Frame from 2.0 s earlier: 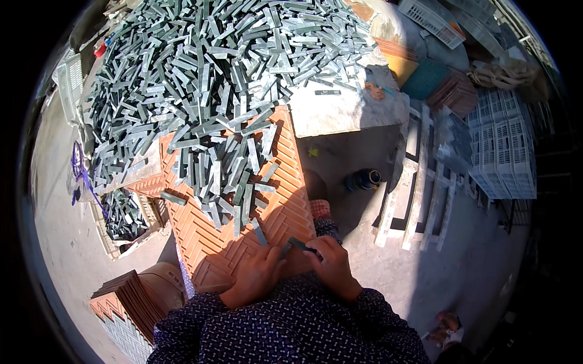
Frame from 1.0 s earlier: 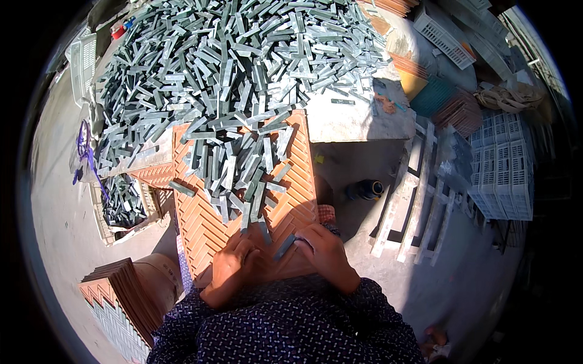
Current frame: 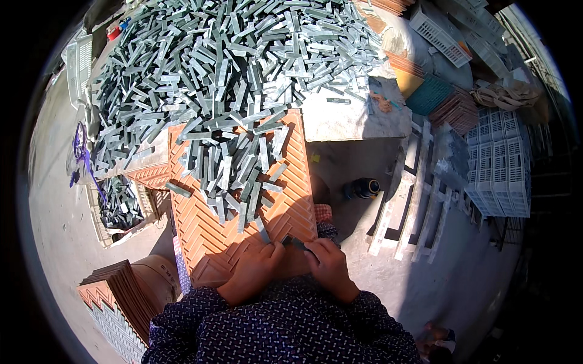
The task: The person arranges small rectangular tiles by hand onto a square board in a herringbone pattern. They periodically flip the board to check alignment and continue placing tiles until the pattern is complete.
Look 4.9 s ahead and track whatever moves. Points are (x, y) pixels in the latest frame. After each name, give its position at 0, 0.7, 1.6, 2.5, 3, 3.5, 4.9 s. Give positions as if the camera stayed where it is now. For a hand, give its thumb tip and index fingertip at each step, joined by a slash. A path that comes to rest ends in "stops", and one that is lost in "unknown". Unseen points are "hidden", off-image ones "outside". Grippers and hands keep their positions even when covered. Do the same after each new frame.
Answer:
gray-green rectangular tile: (263, 230) (258, 232) (296, 237) (297, 239) (297, 238) hidden (294, 242)
left hand: (275, 262)/(278, 249) (255, 264)/(249, 250) (264, 254)/(265, 245) (269, 258)/(267, 245) (272, 254)/(272, 242) (250, 239)/(248, 230) (222, 250)/(217, 238)
right hand: (306, 254)/(306, 244) (254, 239)/(259, 223) (306, 243)/(304, 235) (309, 241)/(309, 235) (309, 241)/(309, 235) (276, 207)/(267, 199) (276, 203)/(273, 189)

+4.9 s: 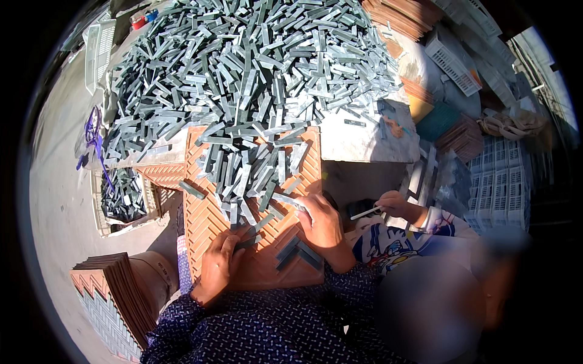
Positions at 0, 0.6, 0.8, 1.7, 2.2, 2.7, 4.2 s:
gray-green rectangular tile: (248, 243) (253, 247) (263, 245) (269, 244) (281, 241) hidden (291, 232)
gray-green rectangular tile: (289, 201) (291, 218) (308, 237) hidden hidden hidden (313, 235)
left hand: (240, 250)/(238, 238) (245, 256)/(242, 246) (252, 254)/(250, 245) (260, 254)/(256, 243) (275, 255)/(270, 243) (294, 248)/(295, 230) (257, 228)/(261, 212)
right hand: (300, 211)/(299, 197) (311, 232)/(308, 227) (326, 240)/(325, 235) (314, 228)/(318, 234) (326, 252)/(327, 245) (315, 252)/(325, 234) (327, 233)/(327, 227)

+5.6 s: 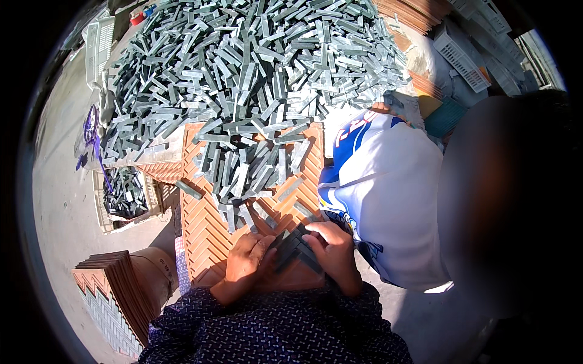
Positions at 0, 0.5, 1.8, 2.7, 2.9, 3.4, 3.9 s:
pale gray rectangular tile: (264, 215) (264, 215) (264, 215) (264, 215) (262, 217) (274, 224) (256, 251)
gray-green rectangular tile: hidden hidden hidden (248, 229) (240, 242) stops
left hand: (272, 251)/(272, 237) (286, 254)/(282, 234) (231, 227)/(232, 219) (234, 245)/(231, 230) (225, 257)/(221, 242) (221, 261)/(218, 246) (216, 261)/(221, 252)
right hand: (307, 237)/(310, 226) (313, 226)/(314, 215) (269, 191)/(280, 176) (285, 217)/(291, 201) (259, 227)/(259, 210) (254, 239)/(256, 226) (241, 257)/(239, 248)

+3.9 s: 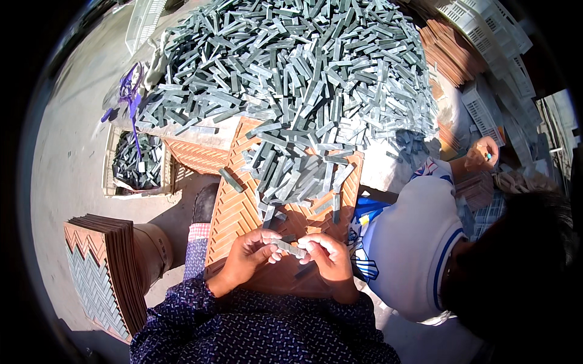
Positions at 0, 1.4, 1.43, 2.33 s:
pale gray rectangular tile: (290, 248) (290, 250) (290, 250) (333, 239)
left hand: (275, 246)/(280, 239) (273, 249)/(281, 251) (273, 249)/(282, 251) (273, 243)/(282, 244)
right hand: (303, 246)/(301, 238) (300, 249)/(297, 242) (301, 249)/(297, 242) (343, 250)/(332, 243)

